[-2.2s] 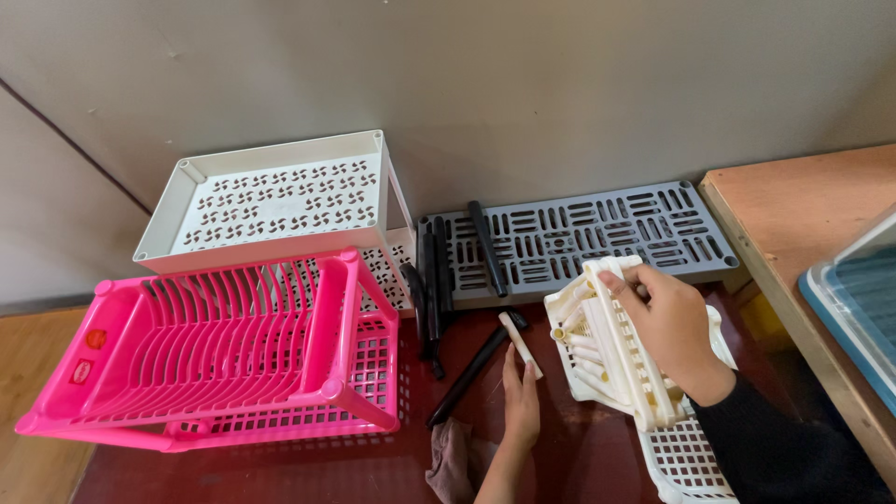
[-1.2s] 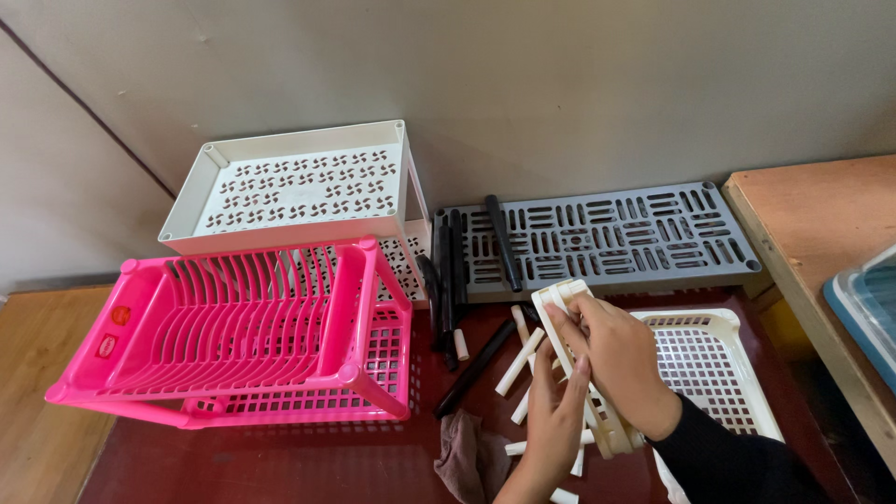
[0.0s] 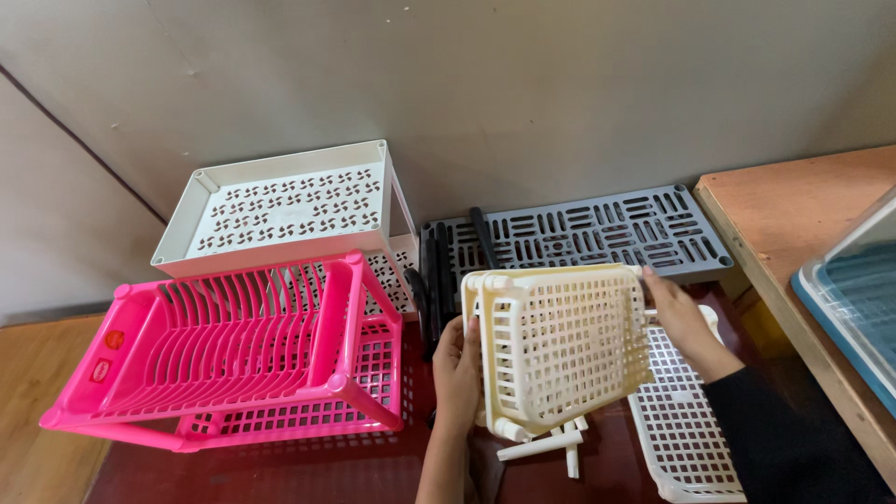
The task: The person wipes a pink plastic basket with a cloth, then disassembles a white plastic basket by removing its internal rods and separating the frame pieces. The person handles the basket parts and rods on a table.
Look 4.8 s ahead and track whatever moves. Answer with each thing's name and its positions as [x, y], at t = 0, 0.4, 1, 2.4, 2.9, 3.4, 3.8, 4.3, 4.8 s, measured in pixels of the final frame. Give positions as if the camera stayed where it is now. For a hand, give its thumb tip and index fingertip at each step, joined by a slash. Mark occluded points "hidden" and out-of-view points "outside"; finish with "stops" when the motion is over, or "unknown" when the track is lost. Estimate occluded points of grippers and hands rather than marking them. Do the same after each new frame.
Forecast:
white lattice basket tray: [539, 347] [538, 345] [575, 330] [626, 326] [599, 306] [593, 295] [582, 295] [585, 292] [589, 284]
cream lattice basket tray: [574, 346] [569, 351] [598, 362] [653, 347] [645, 320] [630, 316] [618, 311] [624, 316] [638, 313]
left hand: [474, 322]/[488, 319] [452, 335]/[464, 332] [475, 344]/[486, 339] [631, 319]/[608, 323] [585, 343]/[554, 337] [568, 311]/[548, 326] [579, 290]/[549, 321] [600, 285]/[564, 316] [583, 313]/[573, 311]
right hand: [645, 273]/[633, 280] [644, 291]/[640, 292] [731, 287]/[677, 277] [713, 308]/[715, 300] [689, 263]/[658, 260] [687, 256]/[656, 255] [680, 226]/[637, 242] [689, 227]/[654, 234] [709, 225]/[672, 226]

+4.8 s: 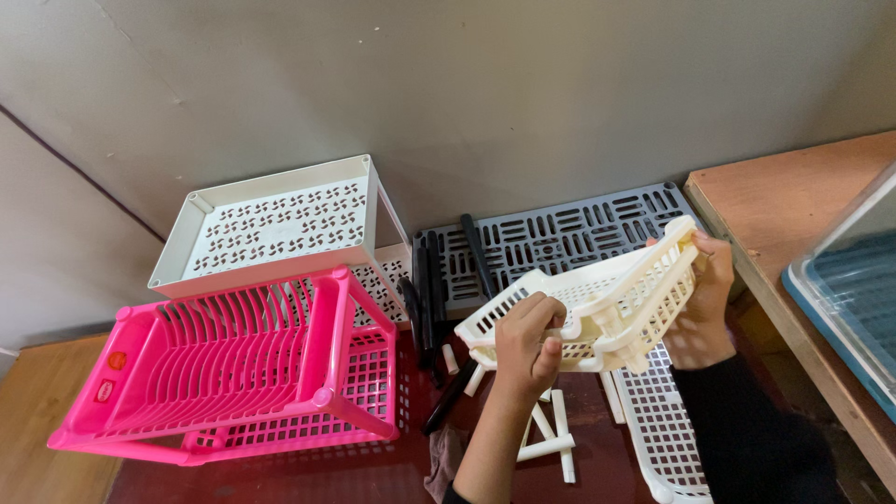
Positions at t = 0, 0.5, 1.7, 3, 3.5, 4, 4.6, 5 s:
white lattice basket tray: [574, 297] [617, 263] [616, 295] [543, 268] [536, 272] [518, 297] [485, 320] [487, 361]
cream lattice basket tray: [623, 325] [658, 319] [647, 366] [658, 254] [640, 245] [621, 241] [600, 241] [600, 241]
left hand: [562, 331]/[558, 325] [657, 324]/[612, 329] [606, 291]/[571, 305] [558, 329]/[565, 315] [538, 333]/[547, 327] [513, 361]/[520, 341] [481, 399]/[473, 387] [463, 438]/[464, 431]
right hand: [694, 233]/[659, 233] [678, 290]/[699, 267] [659, 336]/[666, 315] [674, 298]/[690, 283] [636, 312]/[646, 292] [584, 322]/[592, 303] outside [588, 474]/[589, 449]

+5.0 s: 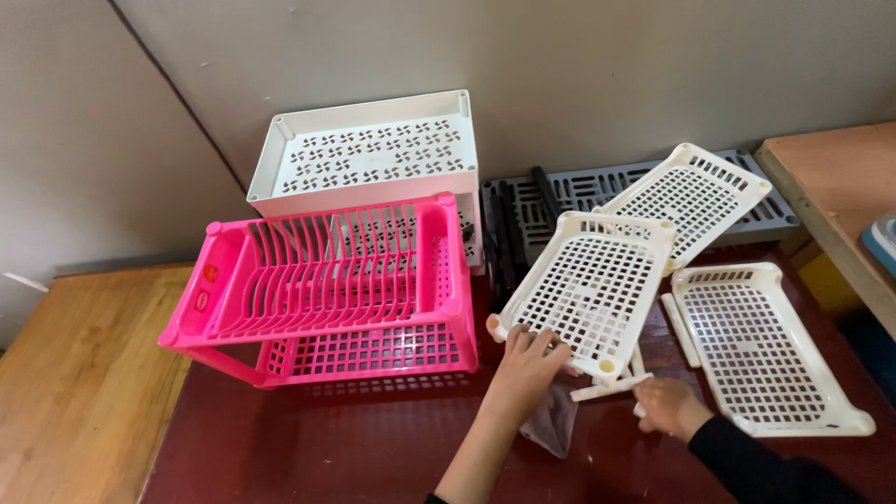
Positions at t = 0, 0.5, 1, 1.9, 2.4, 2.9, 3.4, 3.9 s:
white lattice basket tray: [587, 291] [560, 363] [570, 408] [705, 454] [616, 419] [603, 409] [604, 413] [598, 409]
bunch of white plastic rods: [620, 381] [602, 345] [583, 308] [615, 324] stops
grey-purple cloth: [552, 423] [552, 423] [543, 415] [530, 401] [486, 379] [569, 393] [609, 407] [542, 385]
left hand: [560, 365]/[563, 357] [517, 437]/[529, 432] [497, 469]/[512, 467] [529, 429]/[534, 415] [491, 414]/[485, 393] [582, 423]/[579, 404] [612, 432]/[621, 397] [553, 405]/[542, 376]
right hand: [644, 427]/[643, 403] [651, 375]/[668, 357] [651, 351]/[640, 357] [806, 438]/[786, 439] [705, 430]/[694, 424] [630, 423]/[637, 375] [632, 440]/[636, 383] [622, 461]/[631, 382]

